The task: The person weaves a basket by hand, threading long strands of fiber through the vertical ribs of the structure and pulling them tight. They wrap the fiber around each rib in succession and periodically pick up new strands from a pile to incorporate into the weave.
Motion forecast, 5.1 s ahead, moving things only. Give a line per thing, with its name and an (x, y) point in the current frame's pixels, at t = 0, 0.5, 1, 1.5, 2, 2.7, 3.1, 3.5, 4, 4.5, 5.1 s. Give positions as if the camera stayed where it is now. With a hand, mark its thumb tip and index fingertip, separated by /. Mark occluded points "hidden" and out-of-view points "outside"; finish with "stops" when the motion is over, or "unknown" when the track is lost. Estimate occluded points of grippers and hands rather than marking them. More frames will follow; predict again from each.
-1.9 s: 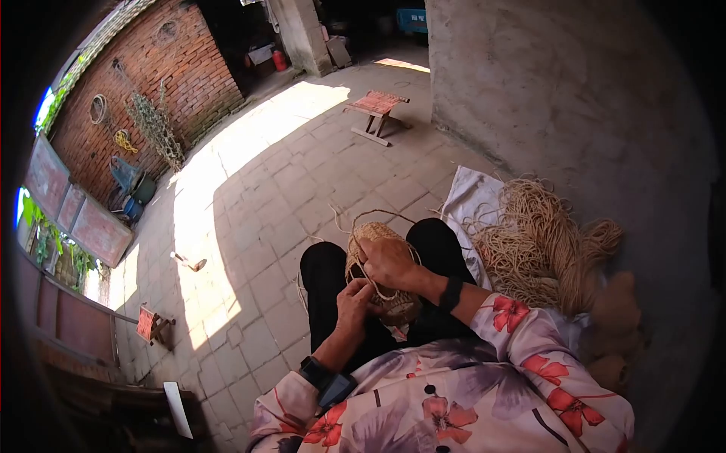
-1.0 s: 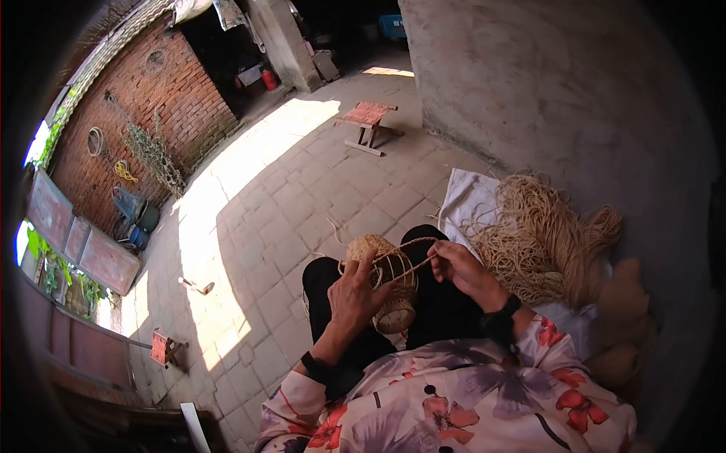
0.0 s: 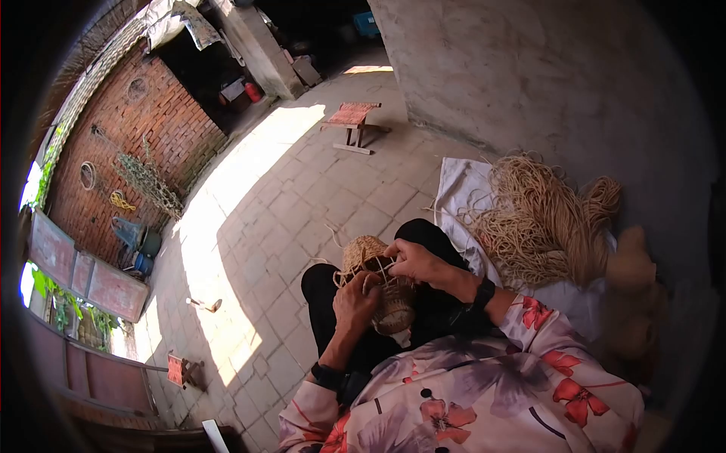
tan fiber weaving strand: (386, 267) (431, 269) (431, 244) (428, 263) (415, 238) (412, 262) (397, 253) (381, 256) (417, 262) (423, 258) (392, 236)
left hand: (376, 285)/(374, 279) (374, 297)/(372, 291) (387, 271)/(392, 262) (369, 292)/(369, 287) (374, 289)/(373, 285) (371, 286)/(372, 278) (376, 282)/(379, 274) (372, 282)/(374, 276) (357, 285)/(357, 282) (380, 279)/(382, 271) (374, 279)/(376, 271)
right hand: (392, 272)/(390, 258) (502, 219)/(503, 229) (405, 257)/(399, 265) (413, 273)/(409, 284) (374, 275)/(378, 274) (426, 270)/(428, 270) (399, 257)/(400, 258) (390, 274)/(388, 272) (438, 261)/(440, 255) (444, 264)/(443, 278) (392, 266)/(394, 269)

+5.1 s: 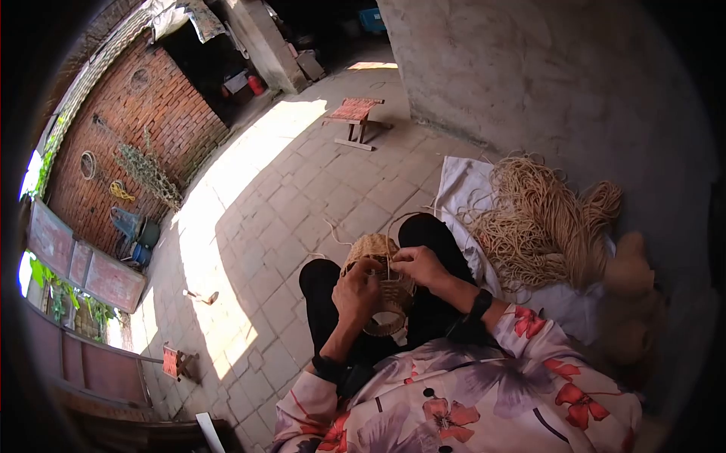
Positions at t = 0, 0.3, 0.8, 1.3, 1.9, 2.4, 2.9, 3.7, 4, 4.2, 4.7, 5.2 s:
woven basket: (383, 284) (381, 286) (376, 289) (367, 285) (379, 280) (375, 284) (377, 283) (382, 277) (378, 282) (378, 282) (378, 283) (374, 274)
tan fiber weaving strand: (391, 232) (401, 238) (378, 235) (362, 247) (391, 235) (375, 247) (417, 259) (418, 242) (410, 263) (409, 242) (366, 224) (415, 249)
left hand: (372, 276)/(375, 267) (364, 283)/(364, 275) (354, 290)/(350, 288) (350, 293)/(351, 289) (365, 274)/(370, 265) (356, 284)/(356, 276) (356, 286)/(351, 276) (362, 276)/(364, 272) (364, 283)/(364, 283) (372, 285)/(365, 286) (375, 284)/(373, 283) (365, 292)/(364, 287)
right hand: (391, 263)/(393, 265) (389, 267)/(388, 266) (368, 267)/(369, 262) (378, 268)/(378, 258) (392, 248)/(394, 249) (382, 257)/(383, 249) (442, 261)/(436, 259) (416, 251)/(400, 259) (418, 247)/(411, 256) (407, 238)/(405, 243) (375, 264)/(374, 260) (431, 262)/(428, 266)

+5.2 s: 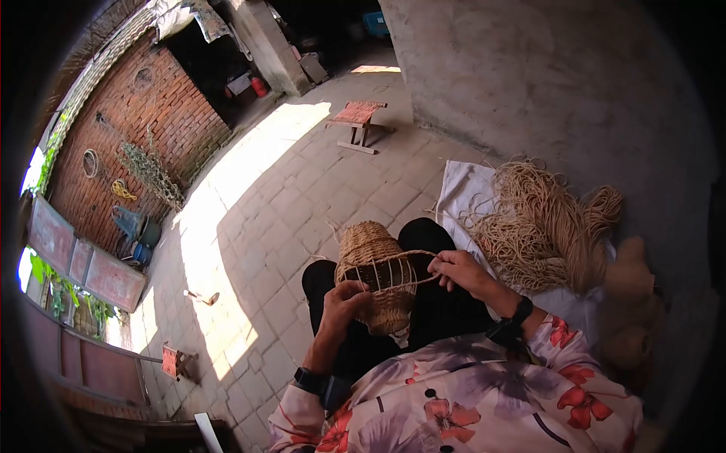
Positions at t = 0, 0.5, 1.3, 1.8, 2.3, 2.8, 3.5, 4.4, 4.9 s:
tan fiber weaving strand: (417, 253) (404, 215) (429, 252) (434, 271) (431, 264) (435, 271) (392, 253) (433, 268) (410, 234)
left hand: (367, 294)/(367, 290) (365, 293)/(364, 287) (354, 290)/(353, 290) (345, 289)/(346, 290) (373, 291)/(362, 278) (380, 291)/(377, 281) (356, 292)/(358, 292) (339, 299)/(344, 301) (355, 280)/(350, 273)
right hand: (433, 265)/(430, 269) (386, 248)/(387, 250) (448, 255)/(448, 261) (449, 265)/(451, 273) (446, 254)/(448, 263) (447, 247)/(445, 248) (404, 259)/(404, 255) (419, 311)/(420, 313) (416, 272)/(411, 278)

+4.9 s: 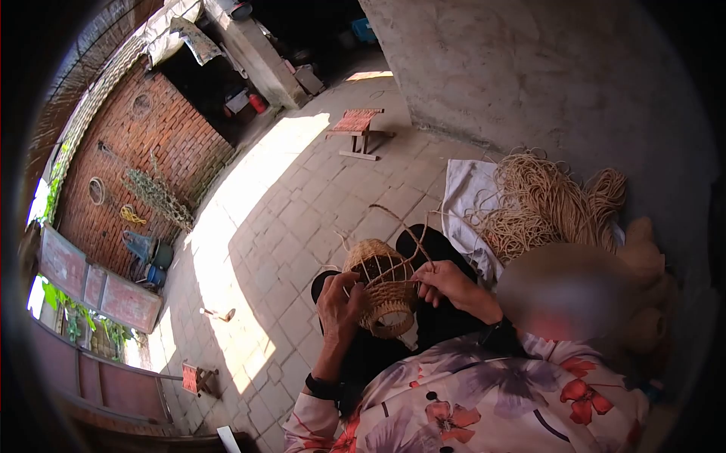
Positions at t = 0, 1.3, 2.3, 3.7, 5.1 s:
tan fiber weaving strand: (411, 238) (373, 260) (394, 261) (405, 268) (388, 263)
left hand: (360, 286)/(355, 280) (375, 283)/(368, 283) (375, 286)/(373, 290) (362, 297)/(364, 300) (349, 305)/(350, 306)
right hand: (419, 275)/(415, 281) (411, 273)/(408, 263) (407, 272)/(406, 263) (408, 269)/(410, 266) (397, 272)/(398, 260)

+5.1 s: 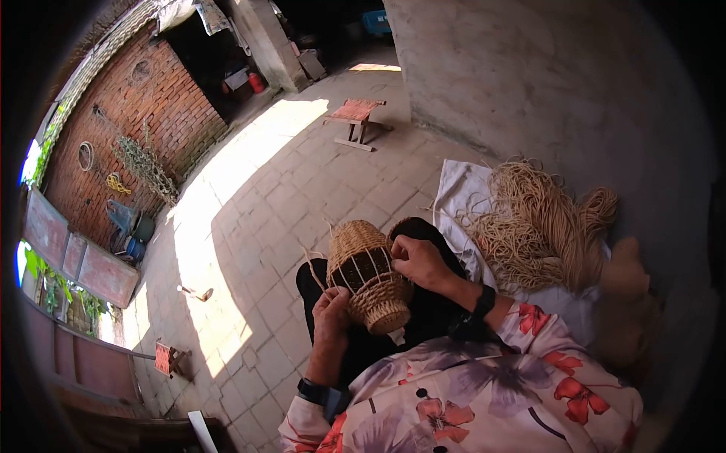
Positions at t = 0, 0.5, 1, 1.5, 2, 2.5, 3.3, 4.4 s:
tan fiber weaving strand: (388, 251) (394, 253) (420, 267) (410, 239) (405, 262) (426, 276) (359, 287) (342, 275)
left hand: (343, 291)/(345, 293) (335, 290)/(338, 292) (334, 287)/(337, 291) (331, 289)/(336, 292) (333, 288)/(337, 294) (330, 286)/(333, 291) (328, 289)/(329, 281) (355, 300)/(354, 294)
right hand: (396, 261)/(398, 249) (399, 263)/(399, 254) (423, 262)/(426, 271) (404, 253)/(411, 258) (408, 263)/(415, 268) (439, 268)/(447, 270) (367, 275)/(374, 274) (369, 282)/(363, 267)

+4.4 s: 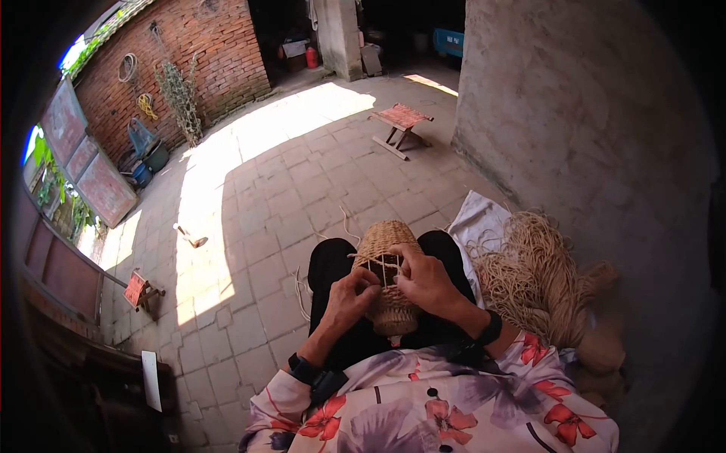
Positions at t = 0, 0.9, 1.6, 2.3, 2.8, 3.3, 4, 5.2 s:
woven basket: (389, 279) (394, 283) (398, 282) (399, 284) (403, 284) (410, 285) (403, 286) (411, 286)
tan fiber weaving strand: (374, 260) (399, 256) (443, 260) (410, 267) (422, 267) (426, 272) (400, 264) (428, 272)
left hand: (376, 289)/(375, 283) (379, 287)/(381, 289) (371, 283)/(366, 276) (398, 274)/(403, 270) (384, 274)/(385, 268) (419, 277)/(421, 274) (389, 268)/(391, 265) (413, 279)/(417, 272)
right hand: (399, 275)/(396, 259) (398, 260)/(400, 255) (428, 279)/(426, 280) (418, 270)/(417, 265) (425, 279)/(423, 270) (434, 274)/(433, 274) (413, 264)/(412, 253) (437, 278)/(435, 271)

